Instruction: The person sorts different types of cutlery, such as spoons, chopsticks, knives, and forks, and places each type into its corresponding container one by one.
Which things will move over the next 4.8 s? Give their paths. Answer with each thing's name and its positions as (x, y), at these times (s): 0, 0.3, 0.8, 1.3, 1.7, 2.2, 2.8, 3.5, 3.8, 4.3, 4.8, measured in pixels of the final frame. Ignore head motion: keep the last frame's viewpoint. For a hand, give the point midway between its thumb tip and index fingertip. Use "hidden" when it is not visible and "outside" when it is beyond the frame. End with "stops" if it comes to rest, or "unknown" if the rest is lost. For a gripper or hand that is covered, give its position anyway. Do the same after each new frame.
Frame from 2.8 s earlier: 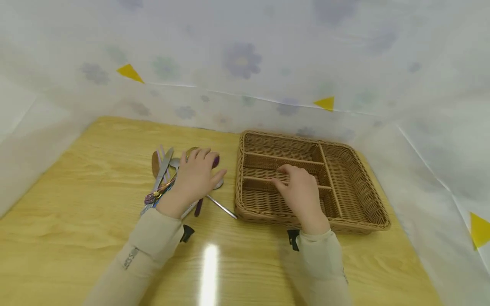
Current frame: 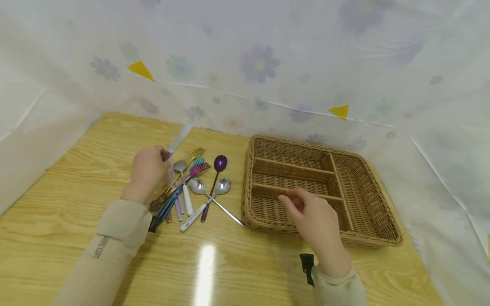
silver table knife: (165, 156) (187, 156) (210, 164) (234, 185) (252, 193) (257, 198) (266, 198) (286, 191) (301, 181) (310, 164) (302, 158)
left hand: (169, 160) (187, 159) (209, 168) (239, 188) (248, 191) (252, 196) (258, 196) (222, 188) (185, 178) (158, 183) (163, 184)
right hand: (283, 196) (283, 199) (281, 199) (261, 194) (256, 199) (255, 201) (264, 199) (286, 197) (300, 186) (312, 169) (307, 163)

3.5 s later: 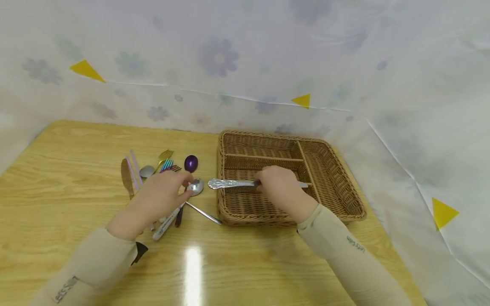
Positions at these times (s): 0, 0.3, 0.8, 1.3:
silver table knife: (258, 184) (271, 173) (279, 155) (272, 149)
left hand: (194, 188) (153, 184) (123, 193) (130, 193)
right hand: (259, 189) (272, 177) (282, 159) (277, 154)

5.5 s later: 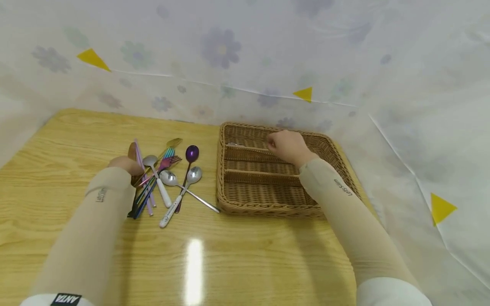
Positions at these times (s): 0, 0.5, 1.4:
copper table knife: (133, 172) (140, 165) (152, 153)
right hand: (270, 147) (271, 149) (261, 152)

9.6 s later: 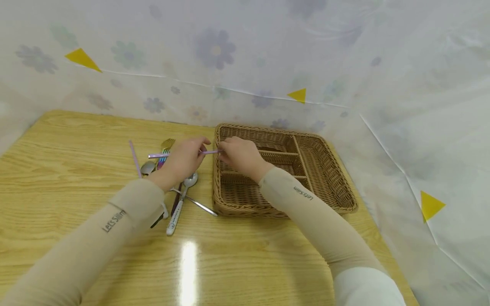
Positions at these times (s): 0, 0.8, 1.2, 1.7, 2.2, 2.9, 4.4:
lilac chopstick: (193, 154) (240, 151) (260, 156) (259, 167) (257, 172) stops
lilac chopstick: (139, 173) (139, 173) (139, 173) (139, 173) (141, 173) (132, 166) (140, 154)
left hand: (209, 148) (164, 151) (137, 171) (137, 176) (142, 173) (138, 163) (146, 151)
right hand: (222, 155) (253, 156) (270, 161) (273, 170) (270, 173) (270, 171) (266, 170)

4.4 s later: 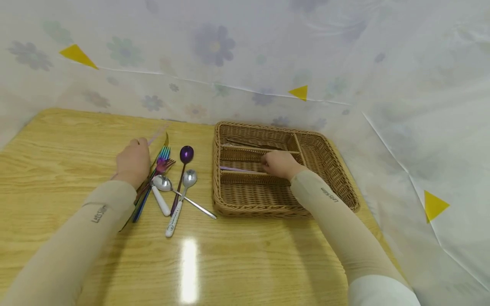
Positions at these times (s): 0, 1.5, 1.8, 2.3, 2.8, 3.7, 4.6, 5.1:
lilac chopstick: (138, 153) (203, 157) (214, 156) (245, 157) (260, 161) (256, 168) stops
steel spoon with white handle: (155, 190) (155, 190) (155, 190) (155, 190) (155, 190) (147, 187) (145, 177) (141, 171)
left hand: (144, 150) (210, 155) (208, 156) (179, 152) (153, 154) (142, 175) (148, 173) (149, 167)
right hand: (267, 169) (222, 157) (227, 158) (251, 161) (267, 164) (269, 169) (264, 164) (263, 163)

